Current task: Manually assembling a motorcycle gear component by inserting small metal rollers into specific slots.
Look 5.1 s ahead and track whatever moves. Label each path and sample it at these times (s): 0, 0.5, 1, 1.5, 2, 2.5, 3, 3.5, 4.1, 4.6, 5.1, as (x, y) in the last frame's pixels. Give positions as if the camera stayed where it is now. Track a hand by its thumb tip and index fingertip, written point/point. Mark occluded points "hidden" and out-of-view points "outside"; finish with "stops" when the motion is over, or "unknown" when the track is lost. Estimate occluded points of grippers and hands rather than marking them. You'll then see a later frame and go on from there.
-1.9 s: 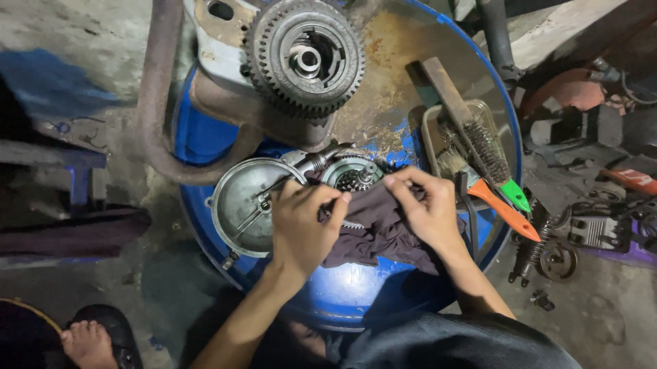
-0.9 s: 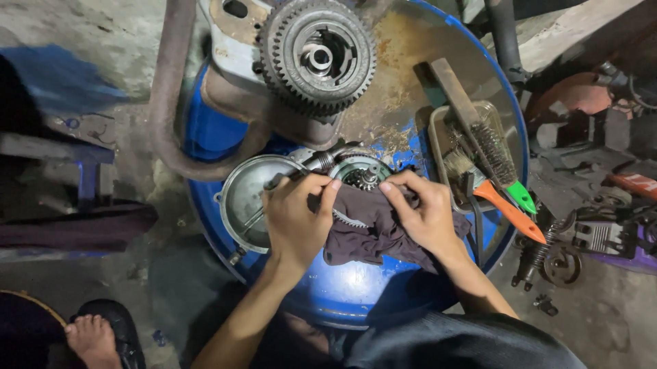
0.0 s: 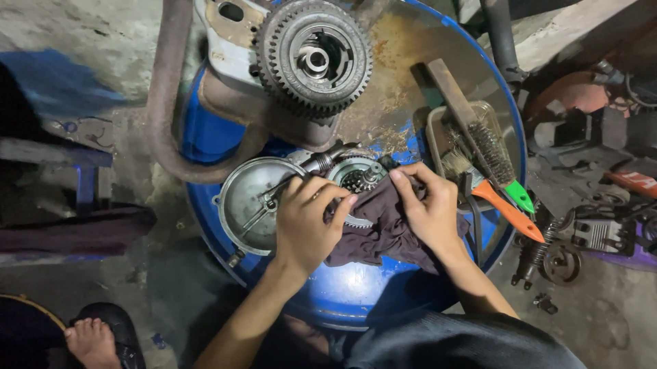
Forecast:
left hand: (354, 192)/(347, 198) (341, 181)/(333, 187) (348, 192)/(339, 196) (333, 181)/(327, 185) (344, 188)/(336, 193) (345, 189)/(341, 192) (333, 183)/(329, 185) (346, 186)/(340, 191) (337, 159)/(328, 174) (347, 174)/(342, 178) (346, 181)/(343, 186)
right hand: (395, 172)/(392, 175) (379, 182)/(381, 182) (394, 171)/(393, 174) (381, 183)/(382, 185) (394, 172)/(393, 176) (401, 175)/(398, 177) (384, 182)/(387, 183) (399, 171)/(403, 174) (382, 186)/(387, 190) (395, 173)/(396, 176) (383, 166)/(386, 161)

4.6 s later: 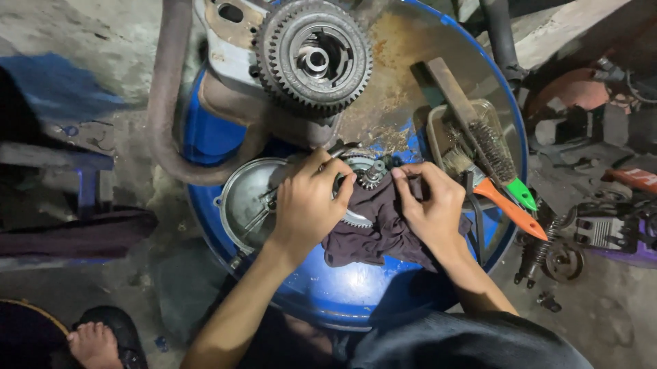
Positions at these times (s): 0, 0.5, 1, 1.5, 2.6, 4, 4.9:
small metal pin: hidden hidden (347, 215) (339, 198) hidden hidden hidden
left hand: (349, 174)/(344, 178) (347, 181)/(345, 186) (367, 199)/(359, 207) (347, 187)/(339, 198) (348, 183)/(346, 180) (354, 192)/(359, 179) (341, 167)/(354, 163)
right hand: (396, 172)/(398, 175) (384, 165)/(387, 160) (369, 149)/(366, 146) (386, 154)/(389, 153) (382, 195)/(382, 187) (384, 168)/(383, 166) (383, 194)/(382, 189)

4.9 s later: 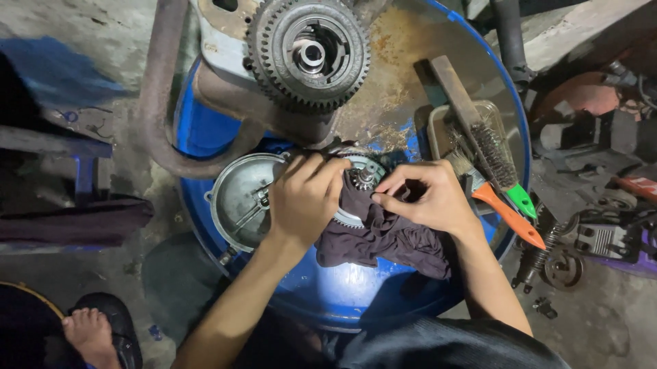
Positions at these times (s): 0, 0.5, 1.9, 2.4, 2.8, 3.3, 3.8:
left hand: (335, 167)/(349, 163) (341, 182)/(349, 173) (338, 174)/(354, 168) (345, 195)/(353, 173) (330, 168)/(351, 170) (344, 200)/(354, 174) (360, 206)/(352, 170)
right hand: (378, 197)/(376, 191) (378, 172)/(377, 167) (385, 182)/(385, 176) (377, 161)/(376, 160) (373, 193)/(377, 190) (384, 163)/(387, 164) (368, 146)/(368, 145)

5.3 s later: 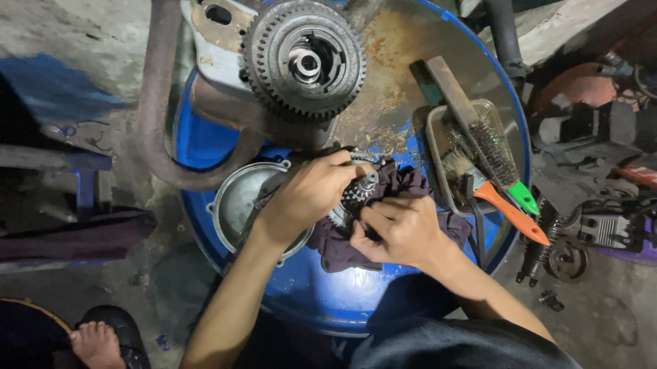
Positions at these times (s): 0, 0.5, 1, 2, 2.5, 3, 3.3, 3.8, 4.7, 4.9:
dark purple cloth rag: (388, 219) (395, 234) (392, 238) (393, 239) (393, 239) (392, 242) stops
left hand: (357, 175)/(367, 177) (364, 163)/(368, 164) (348, 166)/(357, 157) (336, 190)/(336, 178) (342, 208)/(332, 194) (340, 202)/(331, 192) (340, 199)/(333, 191) (344, 205)/(333, 195) (344, 206)/(324, 185) (341, 197)/(324, 185)
right hand: (357, 221)/(377, 233) (409, 171)/(417, 177) (382, 180)/(386, 178) (382, 190)/(384, 195) (381, 190)/(382, 193) (376, 197)/(388, 206) (376, 200)/(386, 208) (381, 199)/(384, 203) (375, 201)/(382, 207) (376, 225)/(384, 226)

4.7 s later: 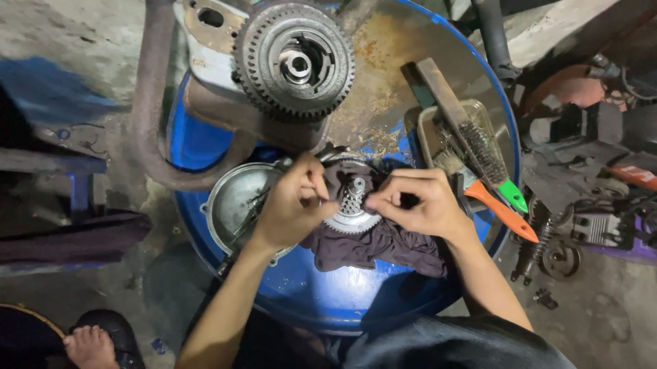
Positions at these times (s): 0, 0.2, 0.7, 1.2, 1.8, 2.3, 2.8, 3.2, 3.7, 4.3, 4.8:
left hand: (337, 206)/(318, 185) (335, 197)/(318, 186) (340, 206)/(318, 187) (328, 178)/(340, 177) (334, 187)/(338, 183) (330, 189)/(339, 185) (328, 202)/(341, 191) (332, 207)/(325, 188) (332, 202)/(323, 185) (331, 200)/(322, 188) (326, 204)/(324, 192)
right hand: (367, 200)/(374, 206) (368, 224)/(376, 225) (374, 192)/(380, 198) (382, 184)/(378, 185) (388, 191)/(379, 191) (386, 201)/(380, 201) (381, 201)/(373, 201) (376, 201)/(373, 203) (378, 215)/(378, 222) (381, 221)/(385, 224) (377, 196)/(380, 197)

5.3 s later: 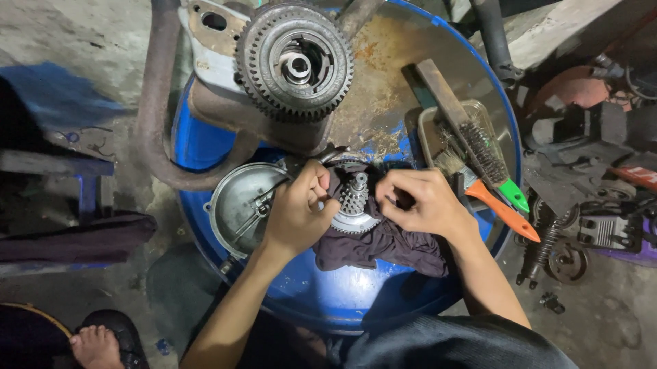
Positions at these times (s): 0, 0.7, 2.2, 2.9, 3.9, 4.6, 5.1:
small metal pin: (320, 206) (320, 204) (322, 209) hidden (320, 207) (330, 225) hidden
left hand: (325, 204)/(323, 190) (328, 201)/(324, 193) (329, 206)/(325, 187) (333, 187)/(341, 183) (341, 193)/(348, 174) (381, 288)/(382, 224) (360, 236)/(355, 232)
right hand: (377, 197)/(381, 201) (381, 226)/(382, 229) (372, 208)/(391, 216) (395, 165)/(388, 167) (399, 157)/(392, 151) (409, 252)/(399, 232) (374, 207)/(372, 199)

